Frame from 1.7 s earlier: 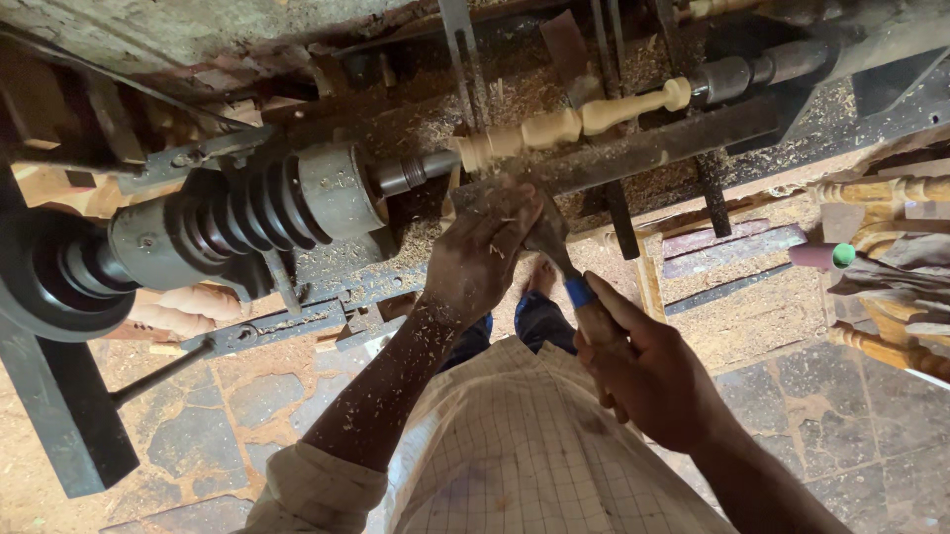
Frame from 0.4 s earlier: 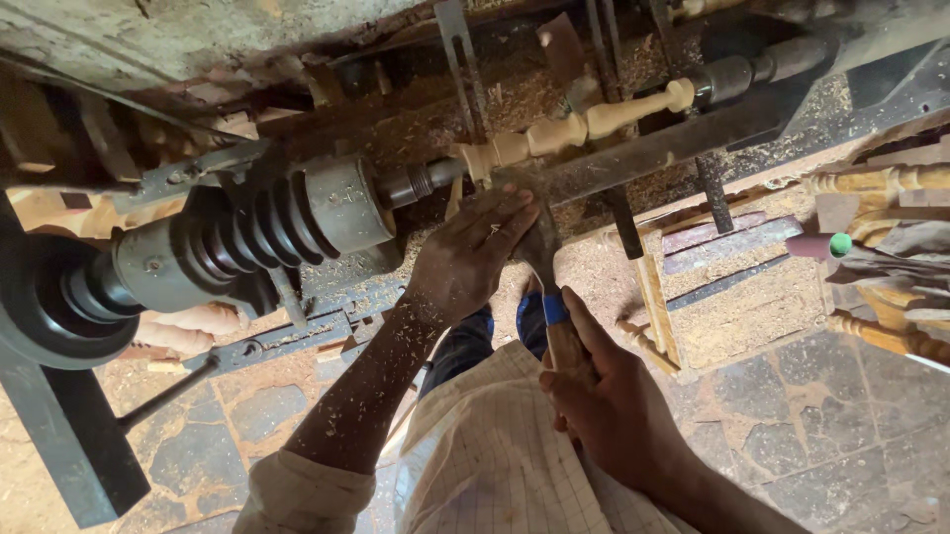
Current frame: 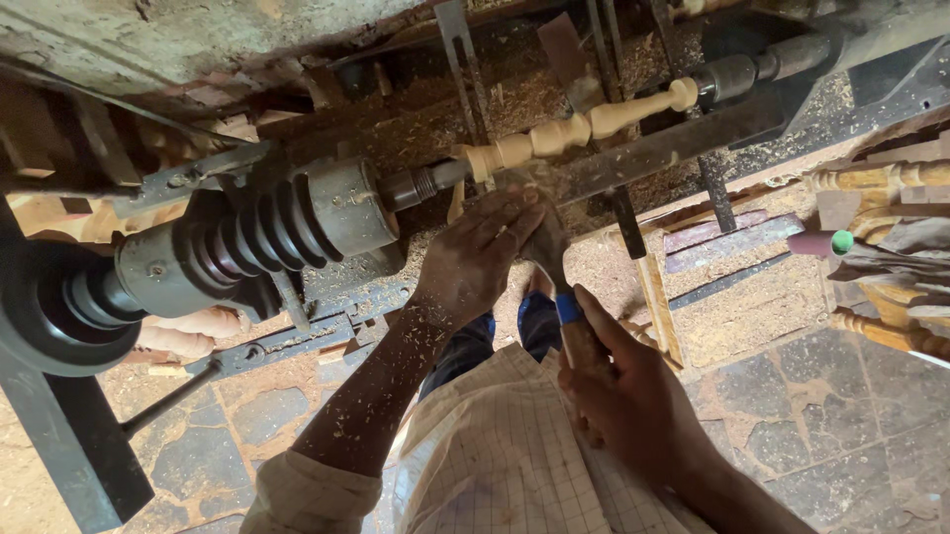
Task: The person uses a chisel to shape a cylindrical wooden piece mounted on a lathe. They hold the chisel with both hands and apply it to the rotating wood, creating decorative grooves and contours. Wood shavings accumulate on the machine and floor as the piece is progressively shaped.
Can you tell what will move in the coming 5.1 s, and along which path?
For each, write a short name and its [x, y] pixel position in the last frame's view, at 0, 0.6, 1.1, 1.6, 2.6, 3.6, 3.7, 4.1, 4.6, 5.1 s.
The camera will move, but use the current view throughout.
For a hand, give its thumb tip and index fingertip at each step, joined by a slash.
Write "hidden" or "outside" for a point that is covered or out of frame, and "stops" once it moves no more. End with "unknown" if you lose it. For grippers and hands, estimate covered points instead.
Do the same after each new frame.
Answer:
wide flat chisel with blue-banded wooden handle: [564, 297] [602, 278] [657, 240] [583, 288] [607, 276] [626, 281] [613, 283] [585, 286] [538, 289] [530, 290]
left hand: [532, 240]/[539, 204] [543, 234]/[554, 196] [595, 219]/[584, 182] [536, 230]/[550, 199] [550, 229]/[558, 196] [595, 241]/[605, 195] [588, 238]/[599, 195] [555, 228]/[578, 193] [530, 236]/[551, 198] [529, 235]/[552, 200]
right hand: [562, 374]/[577, 291] [631, 357]/[616, 268] [717, 294]/[668, 233] [591, 366]/[597, 278] [631, 354]/[626, 264] [628, 349]/[640, 274] [614, 359]/[628, 281] [574, 359]/[601, 284] [510, 357]/[563, 286] [493, 363]/[554, 279]

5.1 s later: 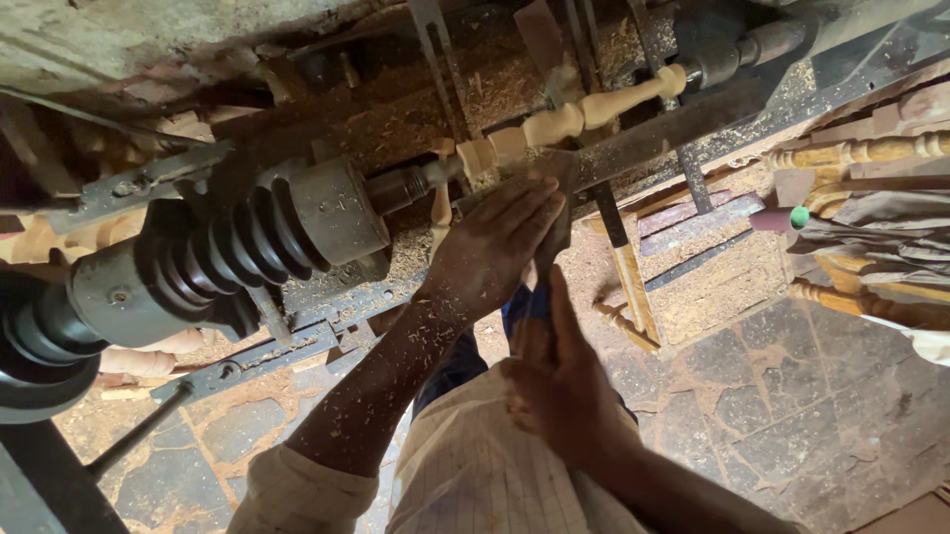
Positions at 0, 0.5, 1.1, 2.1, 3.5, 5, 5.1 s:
wide flat chisel with blue-banded wooden handle: [540, 291] [634, 267] [651, 265] [536, 288] [699, 245] [748, 183] [744, 201]
left hand: [533, 233]/[557, 197] [577, 222]/[591, 181] [611, 215]/[617, 179] [555, 238]/[562, 192] [653, 212]/[659, 169] [687, 179]/[674, 146] [686, 186]/[676, 153]
right hand: [511, 370]/[561, 277] [657, 350]/[638, 239] [667, 351]/[642, 237] [514, 373]/[560, 273] [734, 307]/[699, 241] [818, 223]/[749, 169] [811, 246]/[744, 189]

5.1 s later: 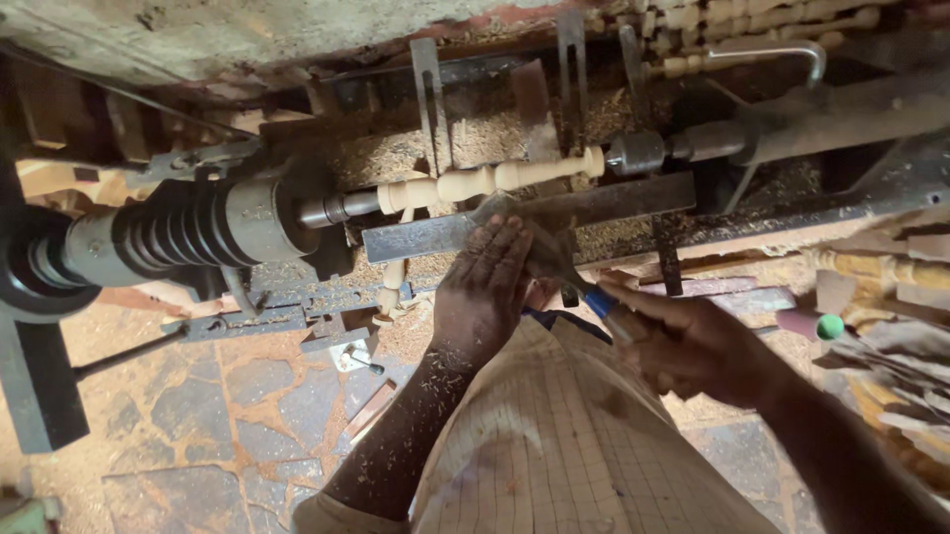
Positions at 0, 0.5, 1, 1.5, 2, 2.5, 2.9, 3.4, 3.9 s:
wide flat chisel with blue-banded wooden handle: [586, 292] [543, 316] [472, 322] [457, 318] [550, 313] [560, 316] [517, 322] [435, 311] [536, 400]
left hand: [533, 265]/[525, 232] [511, 267]/[528, 235] [457, 263]/[489, 238] [459, 261]/[488, 239] [511, 277]/[520, 231] [541, 268]/[542, 228] [501, 280]/[518, 231] [463, 266]/[479, 236] [432, 212]/[429, 163]
right hand: [636, 352]/[607, 281] [545, 367]/[565, 316] [439, 359]/[479, 320] [420, 360]/[470, 314] [561, 368]/[569, 304] [565, 388]/[577, 302] [501, 366]/[525, 309] [389, 347]/[452, 299] [517, 473]/[552, 401]

